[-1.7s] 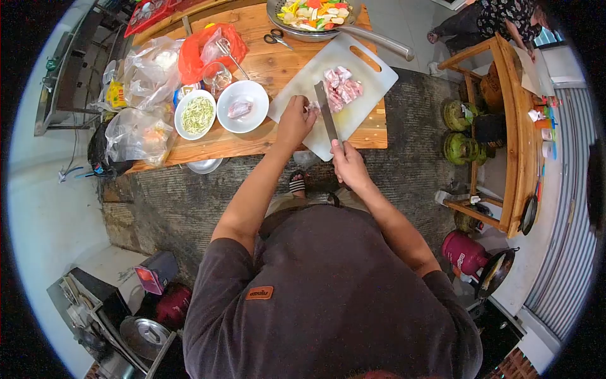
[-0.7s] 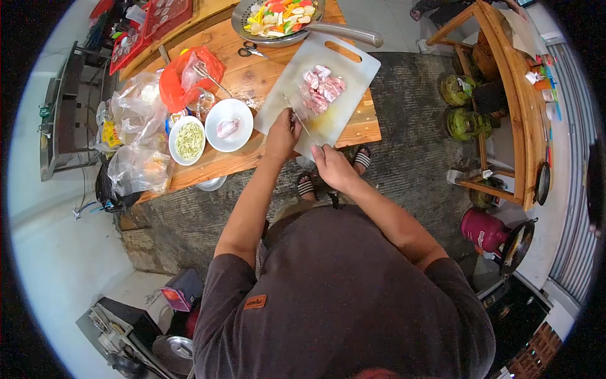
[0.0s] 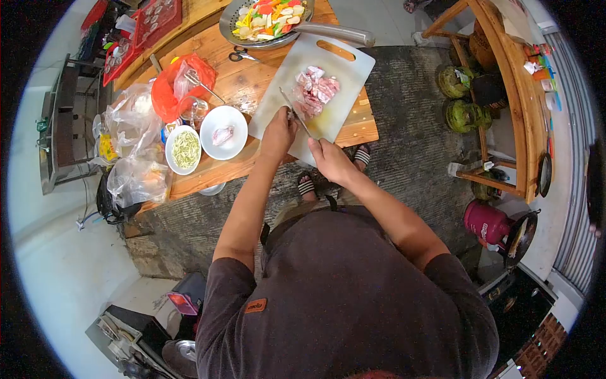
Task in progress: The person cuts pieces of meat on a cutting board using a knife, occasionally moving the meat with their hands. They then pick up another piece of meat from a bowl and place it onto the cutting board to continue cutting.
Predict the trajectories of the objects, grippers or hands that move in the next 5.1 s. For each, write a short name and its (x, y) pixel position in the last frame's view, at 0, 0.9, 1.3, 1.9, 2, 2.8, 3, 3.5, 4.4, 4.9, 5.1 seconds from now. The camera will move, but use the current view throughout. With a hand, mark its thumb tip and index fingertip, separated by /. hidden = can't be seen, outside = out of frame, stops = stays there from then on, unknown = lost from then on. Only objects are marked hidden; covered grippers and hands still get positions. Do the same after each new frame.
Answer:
steel cleaver knife: (296, 115) (305, 103) (313, 120) (311, 123) (311, 124) (294, 126) (295, 118) (293, 115) (295, 116) (305, 124) (301, 121)
piece of raw pink meat: (292, 115) (294, 111) (294, 119) (297, 124) stops
left hand: (294, 119)/(287, 112) (290, 114)/(285, 107) (298, 139)/(297, 130) (291, 128)/(286, 123) (292, 120)/(287, 106) (293, 122)/(289, 119) (295, 119)/(289, 114) (296, 118)/(289, 114) (297, 119)/(291, 117) (299, 120)/(294, 115) (300, 119)/(292, 112)
right hand: (311, 140)/(318, 151) (318, 124)/(320, 142) (328, 145)/(329, 157) (326, 150)/(326, 159) (327, 149)/(327, 162) (308, 148)/(319, 157) (309, 139)/(320, 152) (308, 132)/(321, 143) (313, 133)/(324, 142) (316, 138)/(323, 141) (311, 136)/(325, 141)

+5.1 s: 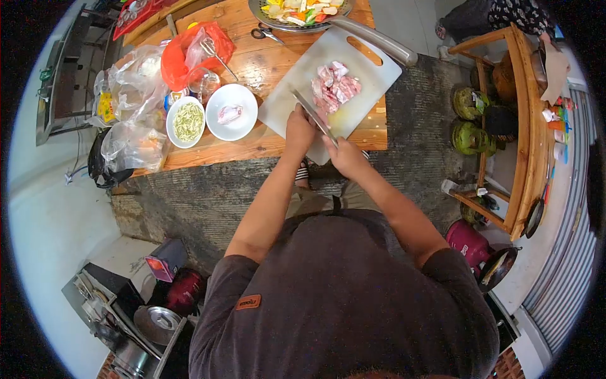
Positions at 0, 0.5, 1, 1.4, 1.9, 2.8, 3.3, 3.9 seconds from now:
steel cleaver knife: (315, 117) (327, 114) (326, 116) (323, 117) (301, 104) (299, 111) (299, 113) (304, 117)
piece of raw pink meat: (313, 117) (317, 122) (307, 124) stops
left hand: (314, 115)/(308, 105) (311, 116)/(301, 112) (302, 120)/(295, 113) (297, 118)/(290, 111) (297, 118)/(292, 117) stops
right hand: (323, 136)/(334, 142) (345, 130)/(346, 149) (342, 134)/(344, 149) (339, 141)/(343, 154) (317, 130)/(324, 115) stops

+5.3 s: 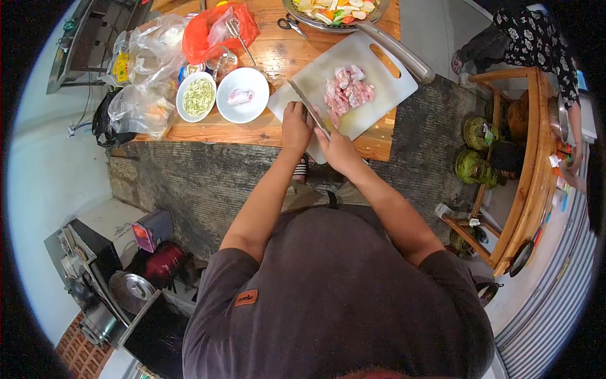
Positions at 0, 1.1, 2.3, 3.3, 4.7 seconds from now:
steel cleaver knife: (310, 108) (327, 110) (340, 133) (328, 136) (345, 136)
piece of raw pink meat: (314, 116) (305, 127) (308, 104) stops
pale pink meat piece with skin: (241, 97) (241, 97) (241, 97) (248, 91) (315, 115)
left hand: (310, 114)/(307, 108) (301, 123)/(300, 113) (288, 111)/(289, 109) (244, 96)/(243, 92) (307, 110)/(312, 112)
right hand: (318, 133)/(330, 139) (341, 137)/(345, 146) (353, 163)/(359, 170) (341, 163)/(350, 169) (362, 170)/(366, 174)

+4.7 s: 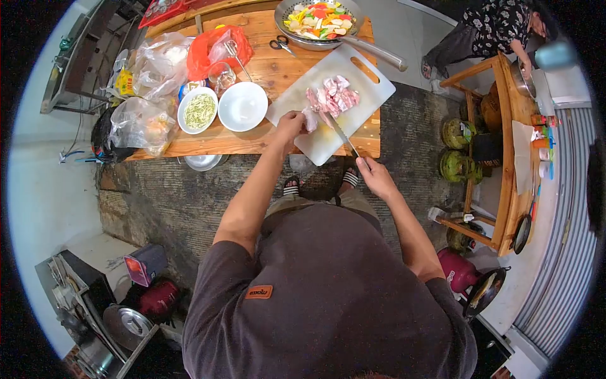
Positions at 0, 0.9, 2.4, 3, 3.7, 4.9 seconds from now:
steel cleaver knife: (340, 133) (317, 123) (310, 119) (304, 107) stops
right hand: (359, 159)/(363, 167) (329, 148)/(333, 155) (317, 142)/(323, 152) (312, 127)/(319, 138) (315, 135)/(323, 146) (314, 127)/(318, 136)

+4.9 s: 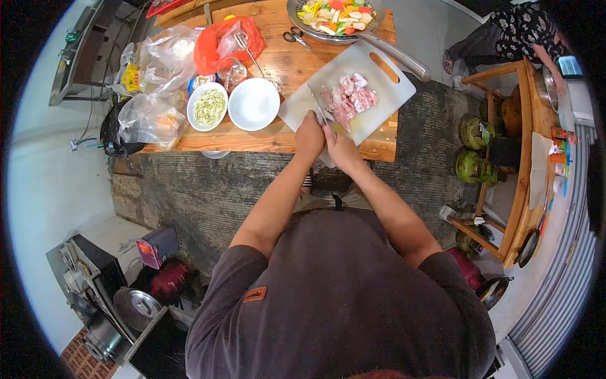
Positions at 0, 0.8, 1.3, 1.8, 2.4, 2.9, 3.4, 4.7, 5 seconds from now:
steel cleaver knife: (320, 107) (328, 123) (327, 120) (345, 117) (342, 131) (339, 133) (333, 127) (322, 115) (324, 116)
left hand: (324, 125)/(315, 120) (321, 124)/(316, 116) (319, 131)/(311, 125) (326, 114)/(324, 116) (310, 117)/(306, 110) (327, 119)/(321, 110) (318, 120)/(311, 115) stops
right hand: (328, 131)/(332, 139) (336, 144)/(343, 156) (333, 142)/(341, 153) (357, 143)/(352, 153) (357, 157)/(357, 174) (354, 153)/(356, 173) (343, 154)/(347, 159) (331, 138)/(335, 150) (336, 140)/(337, 152)

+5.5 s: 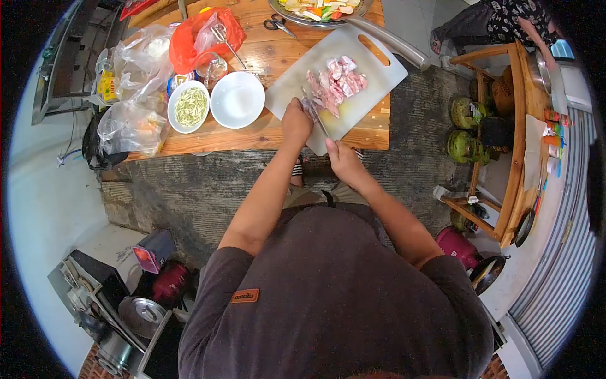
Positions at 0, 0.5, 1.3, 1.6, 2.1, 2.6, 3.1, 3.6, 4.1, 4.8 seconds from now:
steel cleaver knife: (315, 116) (309, 101) (325, 107) (331, 105) (332, 112) (332, 114) (323, 115) (325, 115) (324, 108) (329, 117)
left hand: (306, 109)/(300, 107) (307, 110)/(302, 109) (303, 108)/(299, 108) (305, 109)/(297, 111) (314, 109)/(298, 104) (308, 105)/(299, 95) (311, 109)/(304, 98) (308, 108)/(304, 110) stops
right hand: (327, 139)/(329, 149) (319, 123)/(324, 137) (335, 130)/(345, 136) (345, 131)/(341, 144) (348, 138)/(343, 150) (348, 139)/(343, 156) (337, 137)/(338, 155) (343, 132)/(341, 155) (337, 130)/(334, 153) (342, 132)/(341, 155)

